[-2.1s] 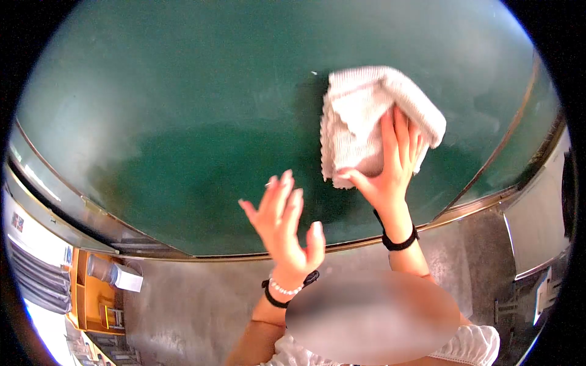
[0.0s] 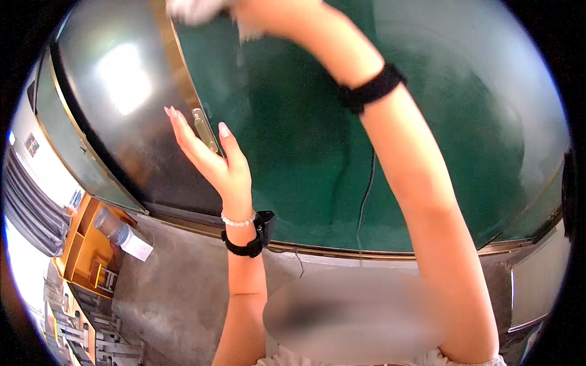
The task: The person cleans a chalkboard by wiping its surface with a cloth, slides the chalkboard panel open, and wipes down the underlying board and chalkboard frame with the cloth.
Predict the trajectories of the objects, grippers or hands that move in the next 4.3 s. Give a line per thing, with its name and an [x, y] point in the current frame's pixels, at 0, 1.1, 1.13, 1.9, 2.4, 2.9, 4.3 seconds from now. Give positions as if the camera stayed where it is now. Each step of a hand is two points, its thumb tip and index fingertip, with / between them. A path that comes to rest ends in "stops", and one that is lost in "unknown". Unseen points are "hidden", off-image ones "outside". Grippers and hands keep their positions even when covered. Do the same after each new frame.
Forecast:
white cleaning cloth: [209, 13] outside outside outside [480, 94] [497, 142] [522, 185]
right hand: outside outside outside outside [495, 121]/[484, 100] [504, 161]/[503, 145] [504, 204]/[510, 196]

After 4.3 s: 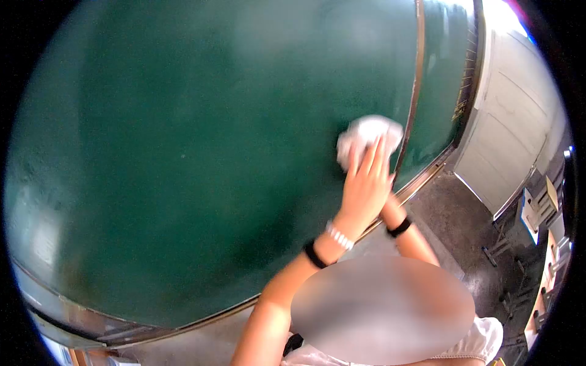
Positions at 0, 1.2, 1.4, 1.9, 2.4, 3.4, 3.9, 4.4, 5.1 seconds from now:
white cleaning cloth: [369, 137] [320, 258] [274, 287] [298, 303] [346, 281] [321, 251] [296, 272] [226, 306] [155, 327]
left hand: [390, 177]/[386, 150] [341, 273]/[333, 270] [295, 291]/[292, 290] [273, 315]/[271, 314] [327, 284]/[331, 284] [316, 261]/[320, 259] [289, 281]/[292, 277] [213, 316]/[218, 314] [146, 328]/[147, 328]
right hand: [355, 179]/[358, 163] [315, 281]/[314, 275] [286, 307]/[283, 302] [310, 288]/[300, 299] [362, 269]/[348, 269] [329, 246]/[326, 250] [303, 266]/[301, 266] [224, 309]/[231, 309] [159, 331]/[162, 328]

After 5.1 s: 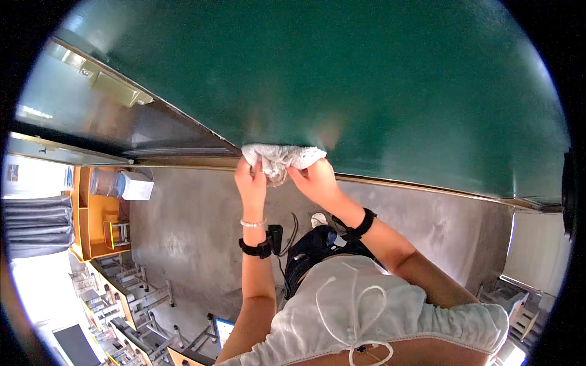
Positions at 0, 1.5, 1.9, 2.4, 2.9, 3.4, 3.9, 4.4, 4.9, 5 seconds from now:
white cleaning cloth: [280, 159] [337, 178] [245, 151] [261, 161] [247, 134] [229, 135] [200, 90] hidden [170, 78] [217, 98]
left hand: [258, 157]/[258, 156] [317, 179]/[316, 179] [219, 149]/[225, 144] [241, 160]/[238, 157] [207, 127]/[205, 120] [193, 127]/[188, 124] [152, 100]/[141, 92] unknown
right hand: [289, 169]/[293, 166] [340, 182]/[342, 183] [246, 159]/[254, 158] [265, 166]/[258, 157] [264, 152]/[256, 137] [238, 145]/[232, 132] [199, 108]/[190, 94] unknown

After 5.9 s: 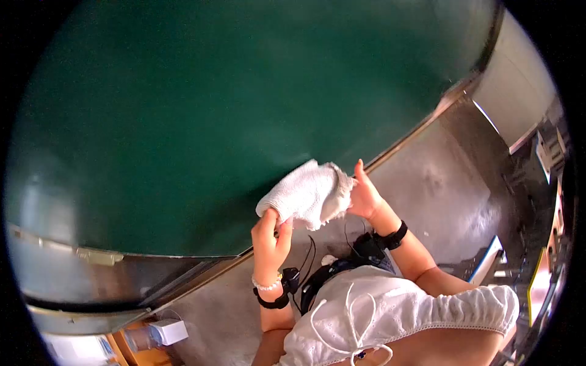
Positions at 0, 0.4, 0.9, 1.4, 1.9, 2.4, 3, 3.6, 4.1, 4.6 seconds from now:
white cleaning cloth: [309, 194] [340, 192] [389, 109] [410, 116] [412, 122] [441, 85] [411, 129] [321, 227] [291, 330] [252, 340]
left hand: [290, 216]/[285, 210] [311, 209]/[317, 205] [366, 120]/[360, 118] [399, 126]/[396, 131] [409, 123]/[404, 130] [443, 86]/[437, 89] [413, 131]/[409, 131] [325, 254]/[320, 252] [297, 351]/[300, 342] [263, 352]/[266, 347]
right hand: [355, 163]/[320, 177] [363, 184]/[354, 187] [410, 102]/[400, 103] [417, 110]/[413, 112] [420, 116]/[414, 120] [450, 77]/[441, 78] [410, 120]/[404, 123] [324, 199]/[320, 201] [283, 309]/[277, 310] [236, 333]/[238, 329]

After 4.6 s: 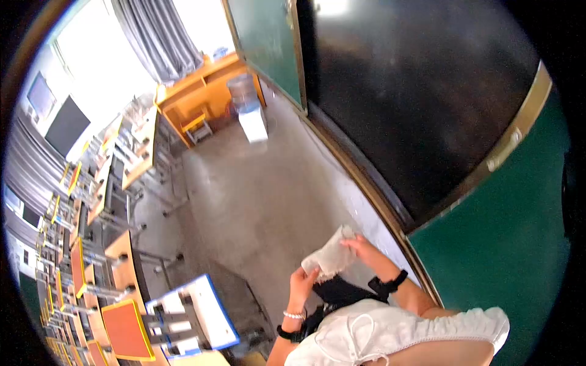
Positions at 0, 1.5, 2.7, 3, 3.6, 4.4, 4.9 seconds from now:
white cleaning cloth: [331, 255] [389, 38] [379, 120] [405, 122] [415, 186] [370, 82] [425, 198]
left hand: [318, 268]/[317, 267] [366, 60]/[374, 50] [357, 140]/[372, 132] [380, 136]/[393, 123] [391, 184]/[405, 179] [358, 97]/[362, 81] [403, 198]/[418, 194]
right hand: [343, 241]/[340, 238] [386, 57]/[404, 51] [378, 138]/[390, 136] [393, 135]/[410, 134] [398, 170]/[408, 174] [362, 91]/[371, 88] [408, 188]/[417, 194]

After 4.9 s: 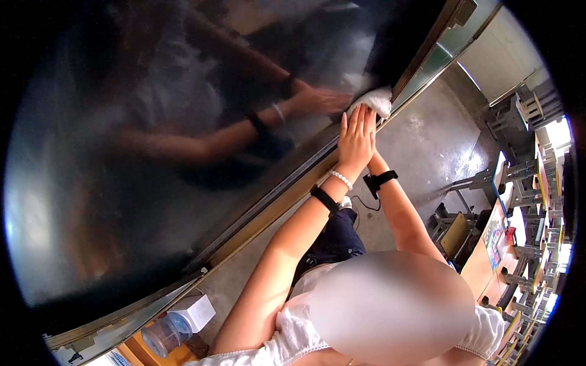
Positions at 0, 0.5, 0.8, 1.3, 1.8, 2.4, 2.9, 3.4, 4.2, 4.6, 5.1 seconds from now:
white cleaning cloth: [374, 102] [246, 176] [162, 154] [413, 29] [346, 114] [121, 272] [220, 177] [47, 204] [213, 237] [257, 186] [304, 152]
left hand: [373, 133]/[370, 111] [261, 226]/[229, 209] [236, 208]/[184, 197] [403, 83]/[402, 43] [329, 162]/[329, 135] [166, 280]/[143, 274] [244, 203]/[218, 190] [82, 267]/[38, 253] [224, 251]/[207, 245] [274, 205]/[258, 190] [302, 181]/[297, 164]
right hand: [353, 124]/[359, 113] [230, 217]/[224, 200] [191, 198]/[188, 183] [367, 83]/[373, 76] [285, 162]/[288, 150] [154, 281]/[133, 275] [240, 196]/[230, 171] [76, 239]/[59, 215] [231, 247]/[210, 249] [276, 197]/[267, 186] [300, 177]/[303, 157]

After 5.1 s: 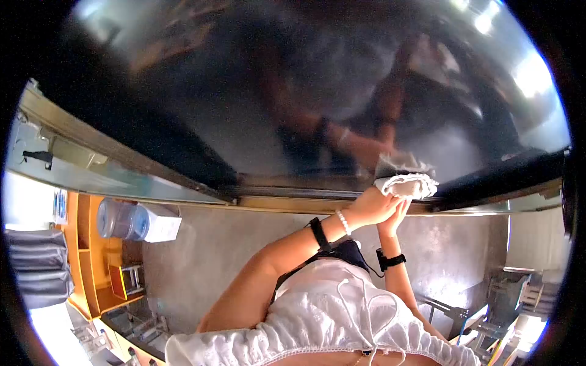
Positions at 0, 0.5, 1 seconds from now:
white cleaning cloth: [407, 186] [252, 185] [335, 188]
left hand: [397, 203]/[402, 190] [242, 193]/[237, 183] [328, 198]/[325, 191]
right hand: [382, 198]/[395, 188] [270, 202]/[253, 193] [344, 205]/[332, 194]

